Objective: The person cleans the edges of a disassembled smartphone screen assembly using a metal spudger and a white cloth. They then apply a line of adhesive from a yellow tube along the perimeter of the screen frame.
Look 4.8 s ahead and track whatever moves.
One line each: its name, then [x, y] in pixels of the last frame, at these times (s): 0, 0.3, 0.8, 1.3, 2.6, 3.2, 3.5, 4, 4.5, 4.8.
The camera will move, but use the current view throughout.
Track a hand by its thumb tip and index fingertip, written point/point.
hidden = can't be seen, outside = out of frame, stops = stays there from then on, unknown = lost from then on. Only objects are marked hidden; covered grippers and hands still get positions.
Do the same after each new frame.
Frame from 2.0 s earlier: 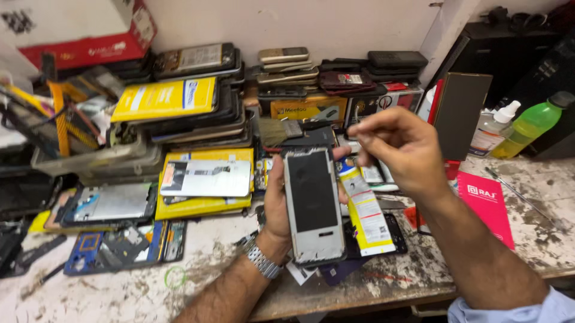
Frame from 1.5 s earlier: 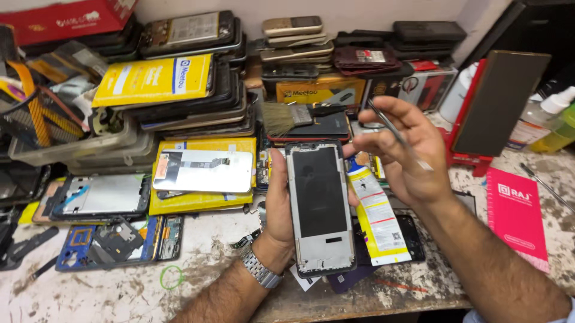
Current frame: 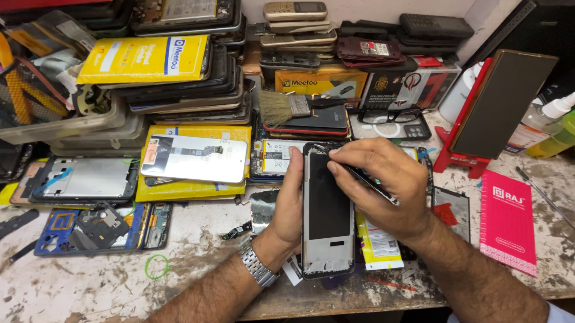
smartphone frame with black and silver plate: [327, 210] [328, 211] [328, 211] [329, 212] [316, 200] stops
metal tweezers: [367, 181] [365, 180] [369, 181] [371, 182] [353, 194] [349, 202] [351, 198] [353, 204] [349, 205] [348, 212]
left hand: [293, 149]/[348, 162] [293, 150]/[350, 163] [292, 151]/[347, 159] [299, 152]/[352, 164] [287, 132]/[339, 147] [283, 130]/[339, 141] [287, 132]/[335, 147] [292, 131]/[336, 152] [291, 130]/[346, 150] [285, 133]/[343, 144]
right hand: [332, 168]/[334, 154] [333, 169]/[335, 155] [334, 169]/[336, 155] [334, 173]/[334, 159] [324, 192]/[317, 181] [319, 204]/[314, 194] [320, 198]/[317, 186] [322, 204]/[315, 194] [319, 206]/[314, 194] [315, 216]/[311, 205]

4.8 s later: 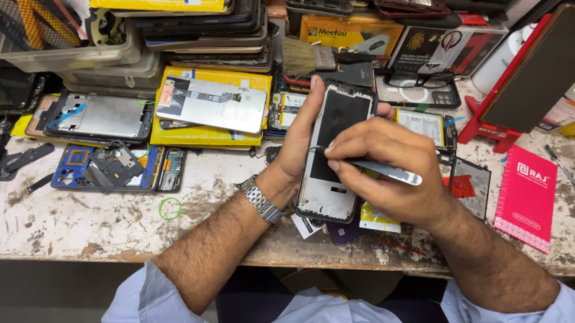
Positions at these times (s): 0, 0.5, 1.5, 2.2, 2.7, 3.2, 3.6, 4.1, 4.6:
smartphone frame with black and silver plate: [335, 152] [336, 152] [333, 142] [329, 138] [324, 129] [313, 116] [317, 120] [324, 126] [319, 116]
metal tweezers: [375, 166] [375, 164] [367, 193] [356, 204] [377, 193] [412, 184] [430, 181] [446, 153] [435, 165]
yellow adhesive tube with blue cap: [379, 214] [379, 214] [379, 214] [379, 214] [379, 214] [379, 214] [379, 214] [385, 128] [390, 149]
left hand: [312, 79]/[375, 97] [316, 79]/[379, 99] [313, 73]/[374, 105] [313, 77]/[363, 91] [295, 67]/[353, 78] [269, 77]/[331, 51] [282, 66]/[338, 57] [298, 65]/[353, 68] [254, 74]/[335, 46]
right hand: [337, 168]/[336, 156] [339, 164]/[335, 153] [326, 198]/[319, 190] [325, 214]/[313, 206] [349, 204]/[336, 202] [379, 181]/[384, 171] [402, 166]/[404, 156] [402, 148]/[417, 127] [411, 147]/[415, 137]

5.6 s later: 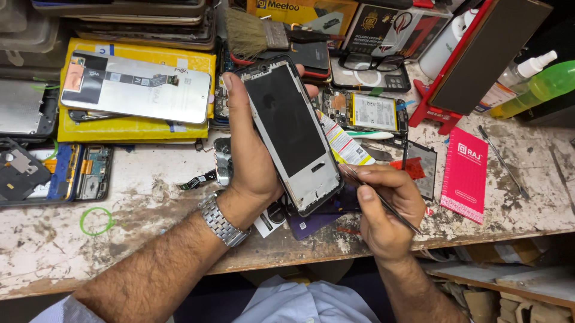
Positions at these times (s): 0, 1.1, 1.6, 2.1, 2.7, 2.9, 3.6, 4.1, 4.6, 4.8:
smartphone frame with black and silver plate: [288, 135] [305, 148] [315, 162] [321, 174] [303, 148] [285, 132] [271, 117] [266, 114] stops
metal tweezers: [383, 201] [380, 180] [392, 168] [411, 151] [389, 186] [384, 206] [369, 213] [380, 213] [374, 221] [373, 219]
left hand: [225, 78]/[301, 71] [249, 90]/[321, 86] [268, 101]/[336, 102] [279, 108]/[345, 124] [253, 91]/[324, 84] [229, 75]/[306, 73] [198, 84]/[285, 54] [188, 84]/[281, 55] [185, 82]/[281, 53] [182, 86]/[279, 55]
right hand: [365, 188]/[368, 176] [352, 159]/[360, 151] [357, 139]/[363, 132] [366, 129]/[374, 119] [354, 159]/[361, 151] [349, 179]/[354, 172] [347, 193]/[347, 187] [350, 189]/[353, 183] [340, 198]/[342, 195] [343, 192]/[344, 187]

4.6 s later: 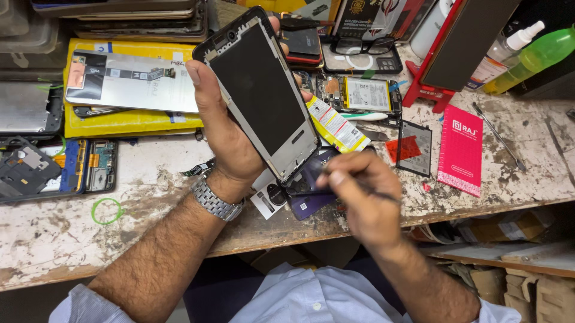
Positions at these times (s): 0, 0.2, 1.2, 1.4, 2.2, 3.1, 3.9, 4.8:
smartphone frame with black and silver plate: [258, 94] [258, 95] [202, 71] [161, 53] [129, 41] [173, 50] [203, 59] [210, 62]
metal tweezers: [366, 187] [365, 184] [452, 164] [432, 160] [407, 186] stops
yellow adhesive tube with blue cap: [335, 125] [335, 125] [335, 125] [335, 125] [335, 125] [341, 114] [328, 118] [328, 118]
white and green toothbrush: [361, 116] [361, 116] [361, 116] [361, 116] [358, 118] [366, 100] [454, 80] [344, 153]
left hand: [182, 67]/[271, 37] [179, 70]/[269, 39] [93, 68]/[201, 31] [60, 75]/[133, 2] outside [42, 14]/outside [89, 20]/outside [86, 40]/outside
right hand: [337, 176]/[338, 172] [340, 171]/[340, 165] [409, 145]/[415, 140] [400, 159]/[423, 169] [363, 128]/[362, 114] [365, 115]/[361, 96] [469, 77]/[468, 73] [361, 158]/[340, 128]

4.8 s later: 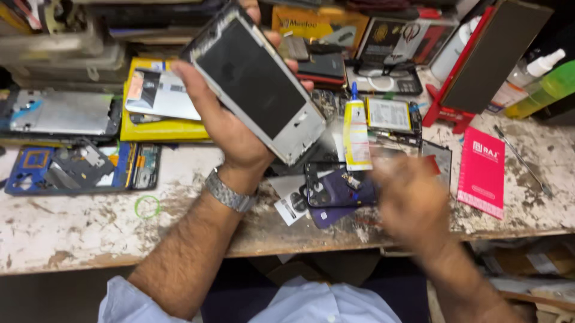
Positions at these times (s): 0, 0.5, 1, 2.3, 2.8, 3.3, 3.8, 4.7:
white and green toothbrush: [368, 166] [382, 138] [357, 171] [360, 167] [354, 158] [337, 171] [332, 171] [332, 172]
left hand: [163, 69]/[248, 23] [167, 67]/[249, 26] [164, 64]/[250, 22] [170, 65]/[250, 27] [173, 65]/[251, 33] [171, 72]/[242, 31] stops
right hand: [385, 172]/[365, 143] [397, 154]/[386, 128] [384, 179]/[359, 150] [384, 186]/[358, 157] [379, 183]/[355, 155] [349, 204]/[327, 174] [342, 204]/[322, 186] [371, 199]/[347, 171]

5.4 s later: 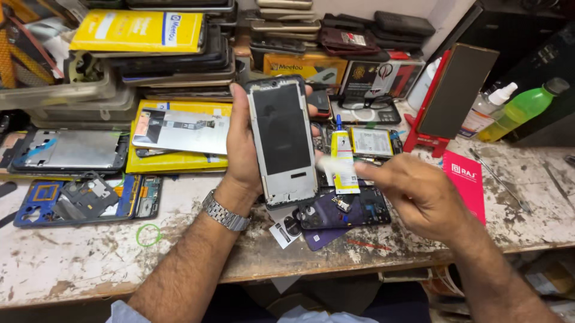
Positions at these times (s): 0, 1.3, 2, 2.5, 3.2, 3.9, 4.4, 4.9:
smartphone frame with black and silver plate: [282, 141] [289, 130] [286, 128] [283, 136] [274, 130] [284, 138] [279, 133] [252, 114]
white and green toothbrush: [358, 170] [369, 113] [364, 108] [344, 135] [297, 161] [291, 125] [291, 128] [288, 179]
left hand: [229, 87]/[307, 89] [243, 74]/[314, 80] [239, 66]/[310, 75] [234, 88]/[299, 88] [221, 86]/[289, 79] [231, 81]/[301, 81] [225, 85]/[291, 79] [186, 89]/[253, 63]
right hand: [379, 186]/[357, 170] [373, 132]/[373, 104] [369, 129]/[368, 99] [343, 154]/[344, 121] [319, 184]/[298, 153] [318, 146]/[295, 118] [314, 160]/[293, 127] [328, 200]/[297, 177]

